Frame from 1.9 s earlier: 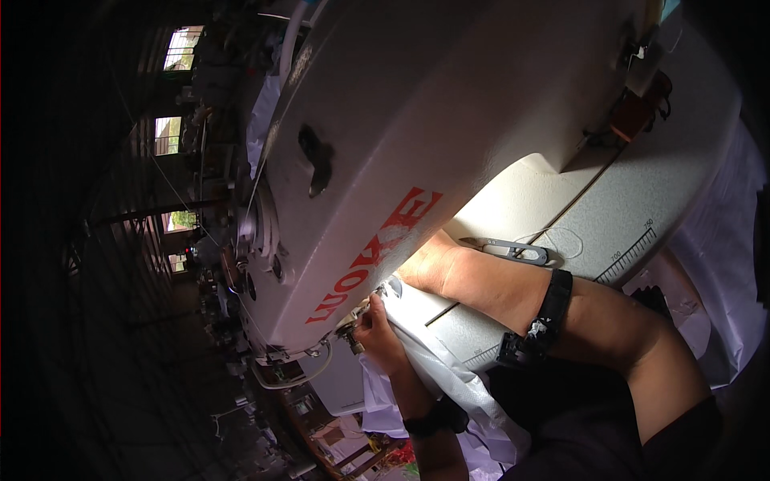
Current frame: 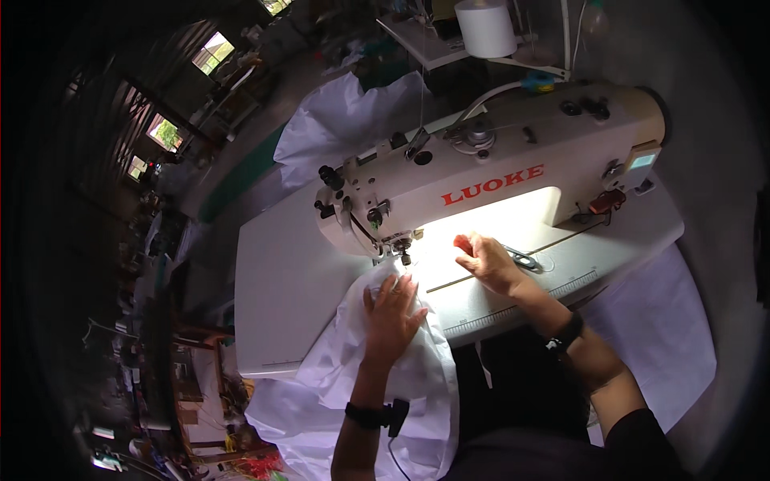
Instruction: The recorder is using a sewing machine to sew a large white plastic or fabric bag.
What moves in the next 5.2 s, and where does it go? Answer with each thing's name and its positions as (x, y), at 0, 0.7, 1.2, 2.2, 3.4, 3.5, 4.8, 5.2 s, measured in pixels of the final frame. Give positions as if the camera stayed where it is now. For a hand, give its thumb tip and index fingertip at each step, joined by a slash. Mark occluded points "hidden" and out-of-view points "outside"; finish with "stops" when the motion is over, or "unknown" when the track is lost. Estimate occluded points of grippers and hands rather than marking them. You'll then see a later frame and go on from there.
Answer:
large white plastic bag: (349, 379) (346, 387) (364, 395) (342, 376) (345, 385) (348, 379) (347, 390) (365, 383)
left hand: (421, 312)/(412, 286) (412, 297)/(412, 276) (459, 443)/(456, 431) (412, 392)/(413, 397) (464, 445)/(467, 440) (466, 445)/(469, 440) (465, 444)/(464, 437) (469, 445)/(461, 434)
right hand: (454, 257)/(459, 246) (444, 271)/(448, 265) (466, 393)/(451, 394) (426, 335)/(418, 317) (446, 368)/(450, 352) (449, 367)/(454, 344) (462, 413)/(467, 373) (500, 428)/(493, 390)

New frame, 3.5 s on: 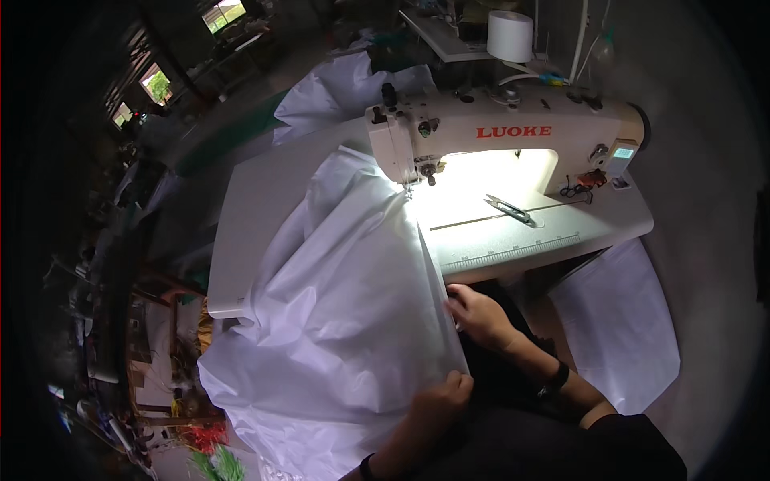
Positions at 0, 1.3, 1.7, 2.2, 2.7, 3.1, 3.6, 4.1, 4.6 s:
large white plastic bag: (337, 315) (340, 321) (354, 321) (358, 321) (346, 330) (341, 328) (323, 306) (337, 305) (318, 289)
left hand: (457, 393)/(462, 387) (459, 388)/(459, 380) (460, 394)/(451, 382) (422, 390)/(420, 385) (450, 402)/(448, 395) (457, 393)/(455, 387) (442, 373)/(440, 372) (483, 389)/(488, 384) (391, 340)/(390, 332)
right hand: (440, 313)/(444, 294) (463, 346)/(461, 315) (489, 379)/(480, 341) (508, 365)/(504, 326) (480, 408)/(488, 409) (455, 366)/(441, 351) (433, 294)/(432, 265) (444, 316)/(443, 282) (431, 296)/(425, 270)

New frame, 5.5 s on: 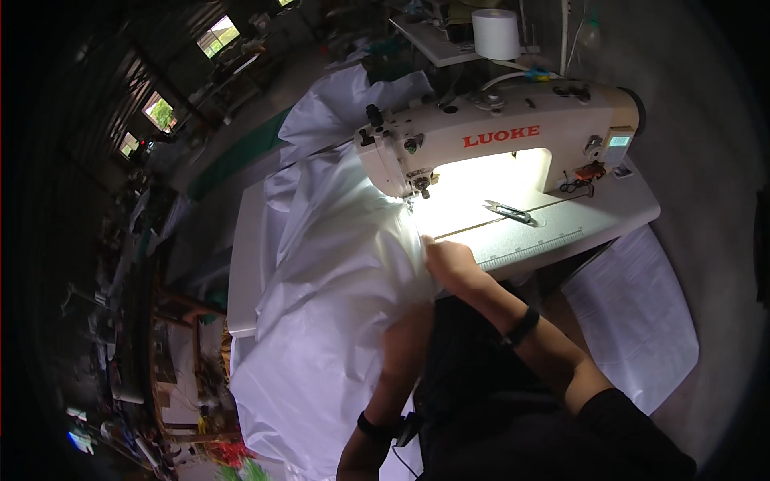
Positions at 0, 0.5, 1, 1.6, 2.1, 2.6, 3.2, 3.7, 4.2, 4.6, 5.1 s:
large white plastic bag: (327, 307) (329, 302) (330, 305) (332, 304) (333, 305) (335, 290) (330, 280) (329, 278) (330, 298) (315, 306) (282, 332)
left hand: (423, 323)/(424, 315) (424, 321)/(428, 314) (399, 308)/(405, 298) (430, 325)/(418, 298) (449, 328)/(449, 324) (393, 292)/(380, 262) (380, 245)/(369, 221) (378, 238)/(368, 214) (462, 368)/(463, 353) (359, 372)/(344, 357) (240, 316)/(230, 303)
right hand: (431, 258)/(429, 242) (432, 270)/(434, 249) (435, 286)/(437, 293) (430, 310)/(434, 308) (442, 279)/(442, 258) (438, 289)/(433, 270) (423, 247)/(425, 236) (414, 244)/(419, 236) (438, 312)/(447, 311) (352, 271)/(347, 269) (382, 365)/(374, 361)

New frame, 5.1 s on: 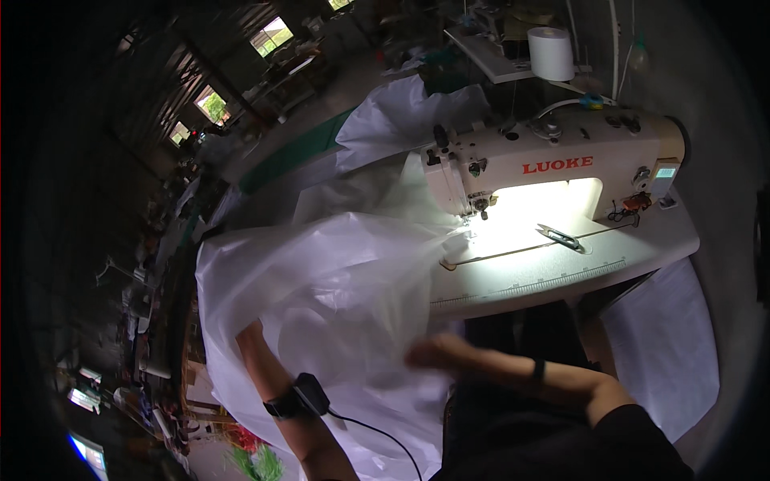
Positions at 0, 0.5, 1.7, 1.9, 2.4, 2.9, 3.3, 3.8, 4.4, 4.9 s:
large white plastic bag: (331, 331) (370, 314) (400, 332) (385, 331) (384, 335) (370, 345) (368, 343) (365, 350) (389, 342) (402, 347)
left hand: (291, 312)/(283, 298) (303, 271)/(304, 266) (421, 347)/(423, 327) (324, 359)/(320, 346) (365, 384)/(364, 369) (308, 304)/(303, 286) (283, 295)/(288, 296) (256, 259)/(258, 260) (439, 417)/(448, 412) (469, 422)/(466, 417)
right hand: (422, 373)/(414, 368) (474, 386)/(468, 384) (570, 335)/(557, 326) (508, 392)/(506, 390) (521, 377)/(521, 378) (490, 351)/(484, 345) (476, 351)/(471, 346) (366, 282)/(358, 272) (457, 462)/(440, 461) (494, 352)/(460, 368)

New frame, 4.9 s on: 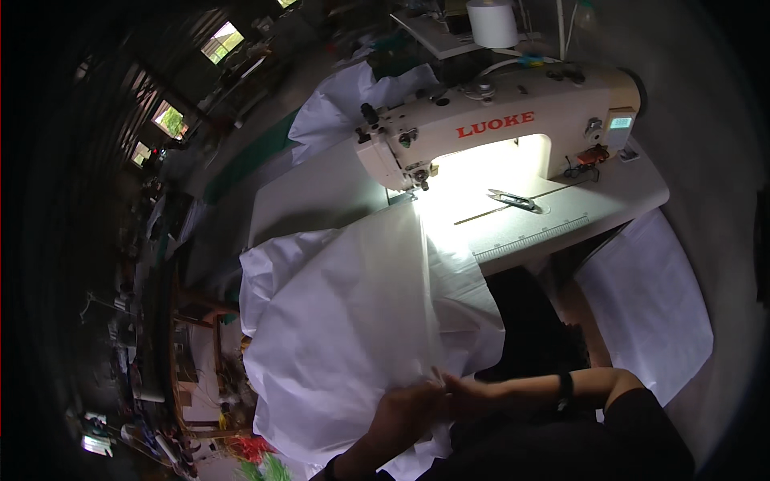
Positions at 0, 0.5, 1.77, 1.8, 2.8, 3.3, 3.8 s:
large white plastic bag: (361, 331) (365, 331) (369, 321) (369, 319) (366, 315) stops
left hand: (441, 400)/(438, 395) (419, 399)/(416, 396) (467, 325)/(463, 302) (457, 292)/(453, 261) (429, 241)/(425, 216) (433, 238)/(428, 221) (429, 234)/(426, 224)
right hand: (456, 325)/(425, 345) (445, 350)/(444, 362) (479, 329)/(480, 340) (481, 329)/(482, 341) (479, 243)/(489, 245) (430, 200)/(447, 199) (444, 227)/(451, 220)

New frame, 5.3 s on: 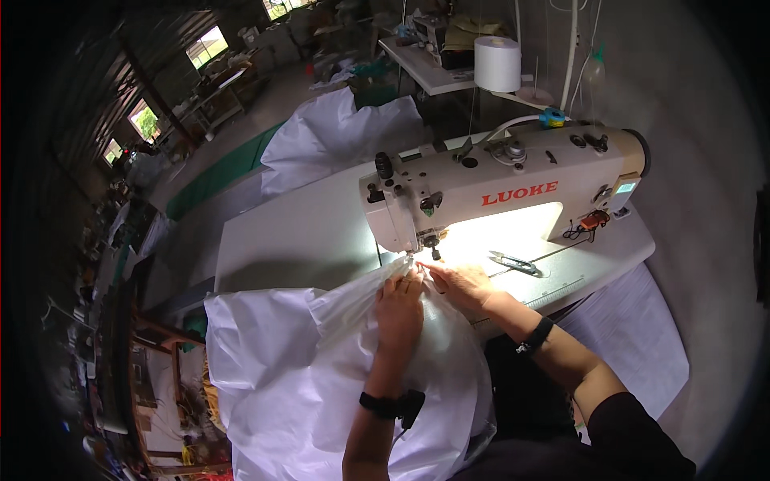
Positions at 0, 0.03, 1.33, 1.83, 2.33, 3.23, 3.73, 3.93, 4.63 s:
large white plastic bag: (346, 375) (346, 375) (362, 389) (361, 393) (361, 400) (347, 397) (344, 401) (345, 395) (335, 372)
left hand: (416, 300)/(417, 277) (416, 300)/(417, 278) (454, 418)/(447, 399) (457, 465)/(453, 458) (443, 464)/(445, 454) (477, 444)/(476, 446) (425, 337)/(424, 327) (421, 318)/(418, 296) (349, 281)/(337, 261)
right hand: (432, 278)/(426, 268) (430, 278)/(424, 269) (480, 358)/(478, 342) (477, 476)/(484, 470) (490, 430)/(478, 424) (461, 387)/(443, 369) (465, 368)/(457, 339) (466, 367)/(455, 343) (422, 301)/(424, 288)

